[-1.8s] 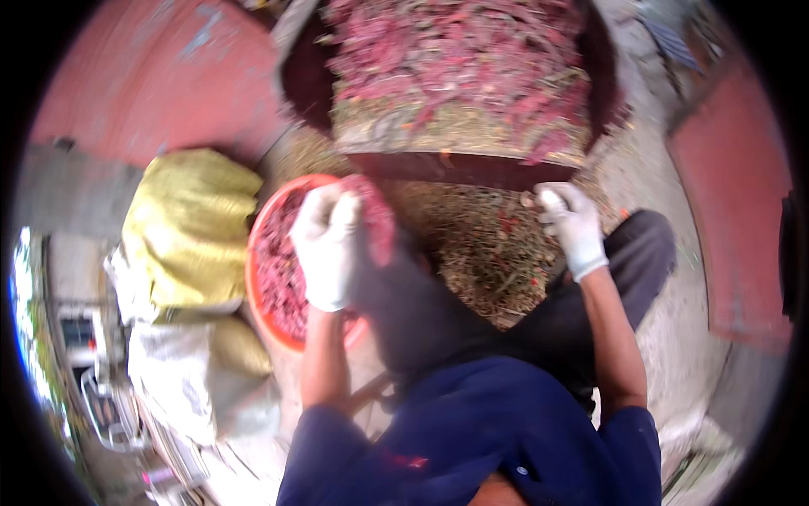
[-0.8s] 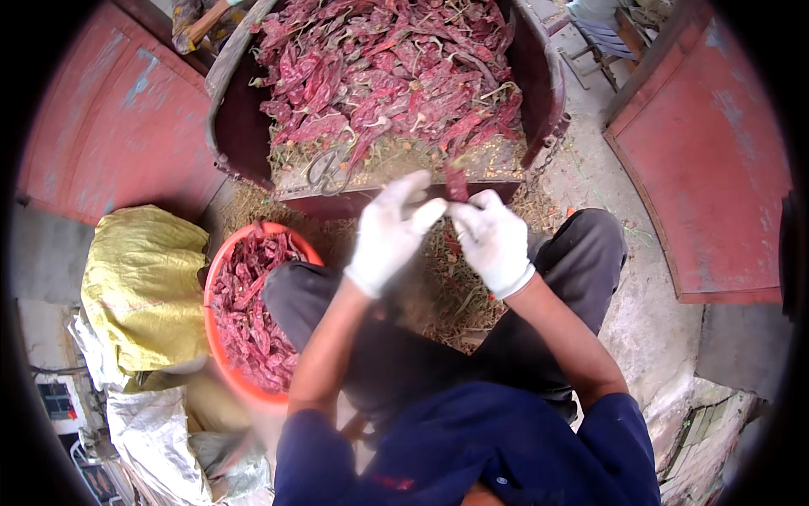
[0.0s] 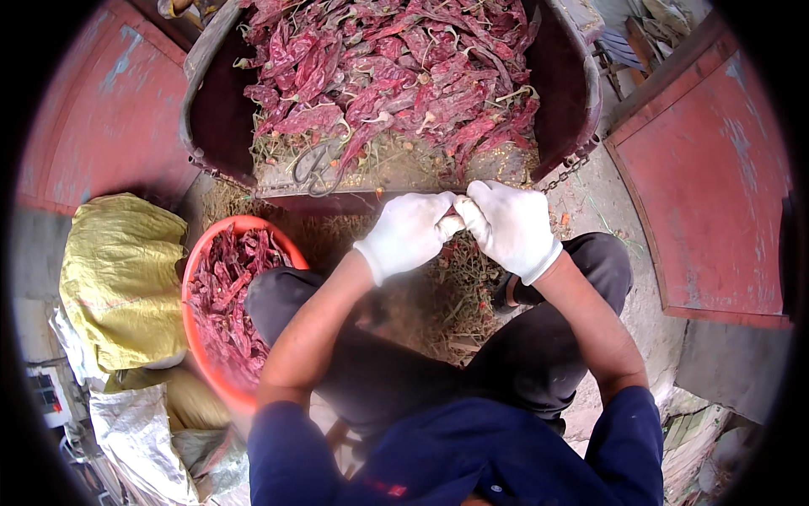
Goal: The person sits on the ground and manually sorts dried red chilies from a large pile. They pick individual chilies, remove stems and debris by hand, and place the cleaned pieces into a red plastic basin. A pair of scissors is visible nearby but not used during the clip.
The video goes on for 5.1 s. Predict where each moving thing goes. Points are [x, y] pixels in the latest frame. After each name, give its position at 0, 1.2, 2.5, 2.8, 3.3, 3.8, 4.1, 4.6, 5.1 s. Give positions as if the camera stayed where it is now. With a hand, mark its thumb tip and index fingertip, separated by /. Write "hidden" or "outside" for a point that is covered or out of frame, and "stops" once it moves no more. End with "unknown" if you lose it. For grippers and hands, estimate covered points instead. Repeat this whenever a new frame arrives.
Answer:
small bunch of dried red chilies: [455, 213] [469, 124] [441, 211] [442, 199] [450, 197] [431, 193] [411, 183] [428, 184] [443, 202]
left hand: [462, 221]/[450, 217] [477, 119]/[470, 109] [466, 188]/[467, 202] [462, 208]/[449, 196] [471, 179]/[473, 176] [451, 175]/[455, 170] [427, 157]/[430, 155] [457, 181]/[449, 163] [453, 206]/[439, 199]
right hand: [459, 201]/[479, 206] [500, 156]/[495, 159] [469, 172]/[453, 163] [462, 182]/[462, 173] [485, 148]/[479, 142] [456, 161]/[482, 150] [464, 160]/[481, 150] [455, 191]/[457, 180] [449, 187]/[466, 193]

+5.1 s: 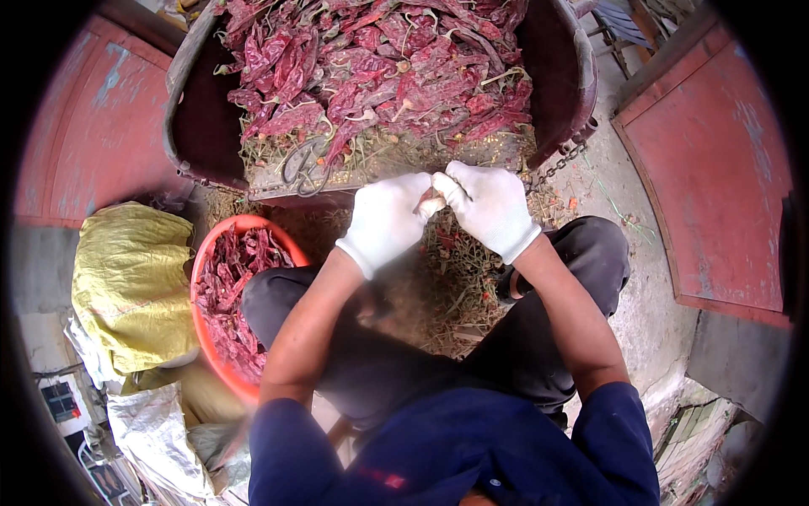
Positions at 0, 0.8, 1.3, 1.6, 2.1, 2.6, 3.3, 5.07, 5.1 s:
small bunch of dried red chilies: [430, 197] [409, 184] [389, 153] [418, 162] [427, 172] [437, 193] [417, 196] hidden hidden
dried red chili with a torn end: hidden hidden hidden hidden hidden hidden [463, 164] [422, 211] [412, 222]
left hand: [441, 201]/[425, 193] [424, 175]/[425, 169] [412, 146]/[405, 125] [445, 164]/[435, 127] [454, 169]/[446, 150] [469, 196]/[459, 182] [439, 191]/[436, 173] [201, 314]/[199, 305] [199, 313]/[199, 302]
right hand: [433, 182]/[454, 185] [414, 118]/[412, 94] [440, 136]/[434, 121] [452, 153]/[442, 139] [458, 177]/[453, 144] [468, 184]/[469, 180] [476, 142]/[464, 145] [424, 209]/[413, 201] [418, 218]/[407, 211]

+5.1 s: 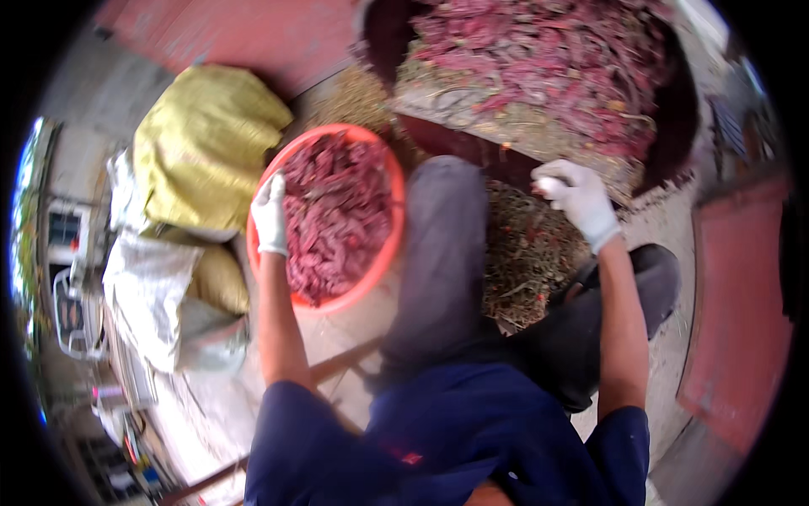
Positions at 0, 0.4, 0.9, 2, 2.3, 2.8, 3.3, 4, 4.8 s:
metal scissors: [445, 99] [445, 99] [445, 99] [457, 122] [458, 149] [493, 187] [517, 177] [528, 194] [531, 198]
dried red chili with a torn end: [540, 188] [553, 168] [560, 185] [573, 178] [573, 177] [583, 181] [575, 186] [572, 203] [574, 208]
left hand: [288, 176]/[290, 168] [520, 149]/[519, 127] [563, 148]/[560, 134] [464, 139]/[453, 108] [458, 166]/[454, 144] [511, 257]/[496, 193] [536, 208]/[525, 181] [527, 215]/[538, 181] [529, 215]/[541, 182]
right hand: [547, 188]/[539, 179] [566, 163]/[557, 159] [568, 174]/[555, 169] [575, 163]/[566, 160] [574, 162]/[566, 159] [586, 164]/[575, 161] [575, 190]/[568, 188] [570, 211]/[569, 212] [571, 214]/[569, 217]

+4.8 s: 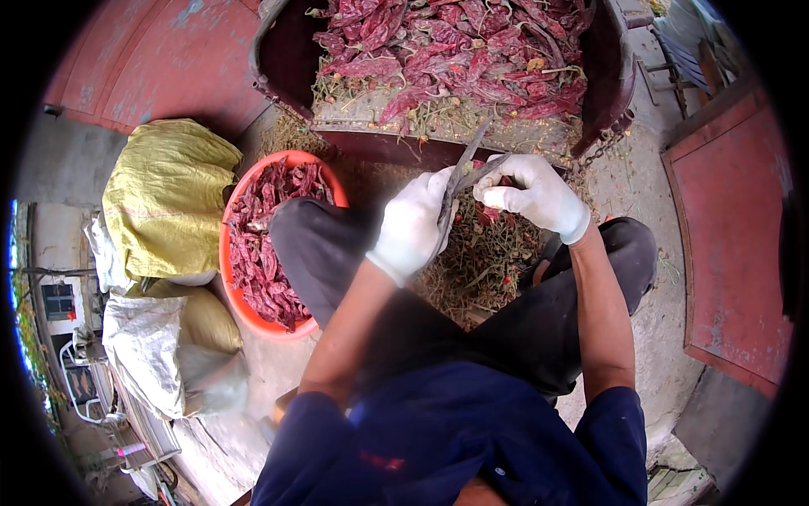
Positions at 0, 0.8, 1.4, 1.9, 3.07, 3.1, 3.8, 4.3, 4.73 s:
metal scissors: [454, 186] [444, 175] [470, 181] [401, 179] [275, 252] [277, 255] [259, 262] [305, 171] [346, 110]
dried red chili with a torn end: [488, 187] [483, 170] [501, 161] [438, 138] [284, 229] [284, 231] [295, 221] [479, 183] [477, 132]
left hand: [449, 205]/[451, 169] [455, 196]/[448, 182] [473, 200]/[463, 167] [427, 196]/[415, 169] [311, 247]/[313, 247] [311, 248]/[314, 248] [287, 258]/[294, 259] [327, 169]/[326, 170] [361, 117]/[342, 117]
right hand: [485, 195]/[486, 198] [485, 179]/[481, 180] [501, 145]/[495, 141] [423, 143]/[420, 132] [286, 231]/[284, 227] [286, 233]/[284, 228] [296, 220]/[292, 216] [480, 181]/[466, 174] [472, 143]/[466, 131]

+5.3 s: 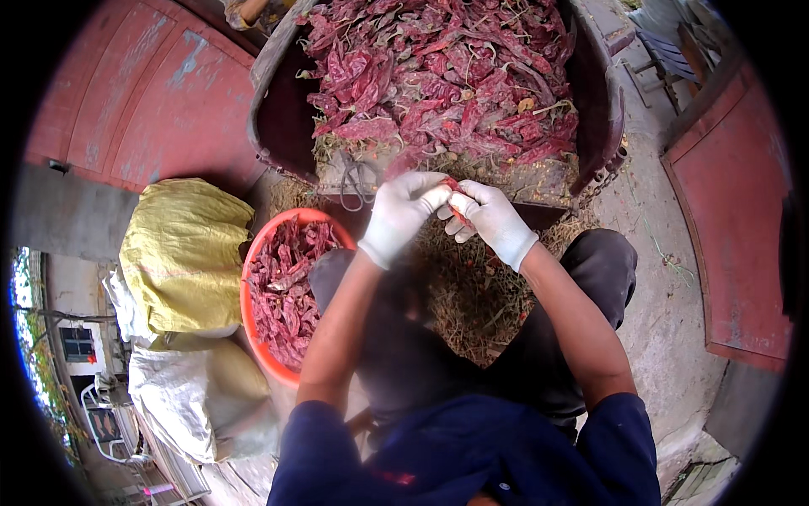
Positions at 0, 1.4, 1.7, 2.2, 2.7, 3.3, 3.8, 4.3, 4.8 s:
bunch of long dried red chilies: hidden [470, 235] [473, 245] [499, 255] [497, 242] [511, 210] [524, 199] [501, 219] [503, 220]
left hand: [445, 189]/[443, 177] [458, 199]/[455, 175] [467, 192]/[464, 183] [466, 169]/[473, 185] [455, 125]/[439, 122] [421, 119]/[420, 124] [482, 208]/[484, 200] [481, 195]/[479, 176] [480, 191]/[477, 190]
right hand: [451, 198]/[440, 198] [467, 193]/[460, 190] [463, 204]/[457, 211] [463, 213]/[475, 225] [473, 209]/[483, 208] [500, 164]/[486, 157] [520, 152]/[505, 145] [482, 203]/[475, 191] [473, 214]/[477, 213]

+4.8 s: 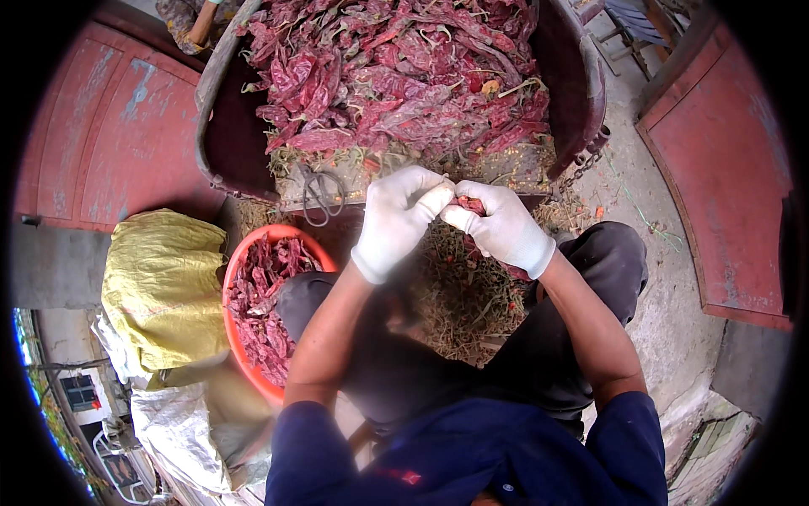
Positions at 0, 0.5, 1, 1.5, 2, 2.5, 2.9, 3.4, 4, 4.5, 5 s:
bunch of long dried red chilies: [478, 218] [477, 218] [495, 201] [489, 186] [486, 190] [477, 205] [488, 197] [477, 212] [485, 220] [469, 212] [496, 206]
left hand: [449, 190]/[446, 189] [439, 142]/[429, 130] [444, 105]/[429, 96] [452, 176]/[451, 157] [451, 179]/[447, 152] [443, 175]/[437, 160] [446, 182]/[441, 162] [449, 191]/[445, 175] [460, 202]/[456, 194] [436, 181]/[448, 184] [402, 138]/[393, 123]
right hand: [445, 216]/[449, 214] [443, 222]/[446, 215] [462, 183]/[465, 180] [466, 164]/[463, 152] [462, 182]/[462, 178] [455, 184]/[446, 170] [458, 179]/[458, 167] [451, 201]/[448, 196] [461, 219]/[463, 221] [470, 206]/[465, 199] [465, 187]/[476, 188]

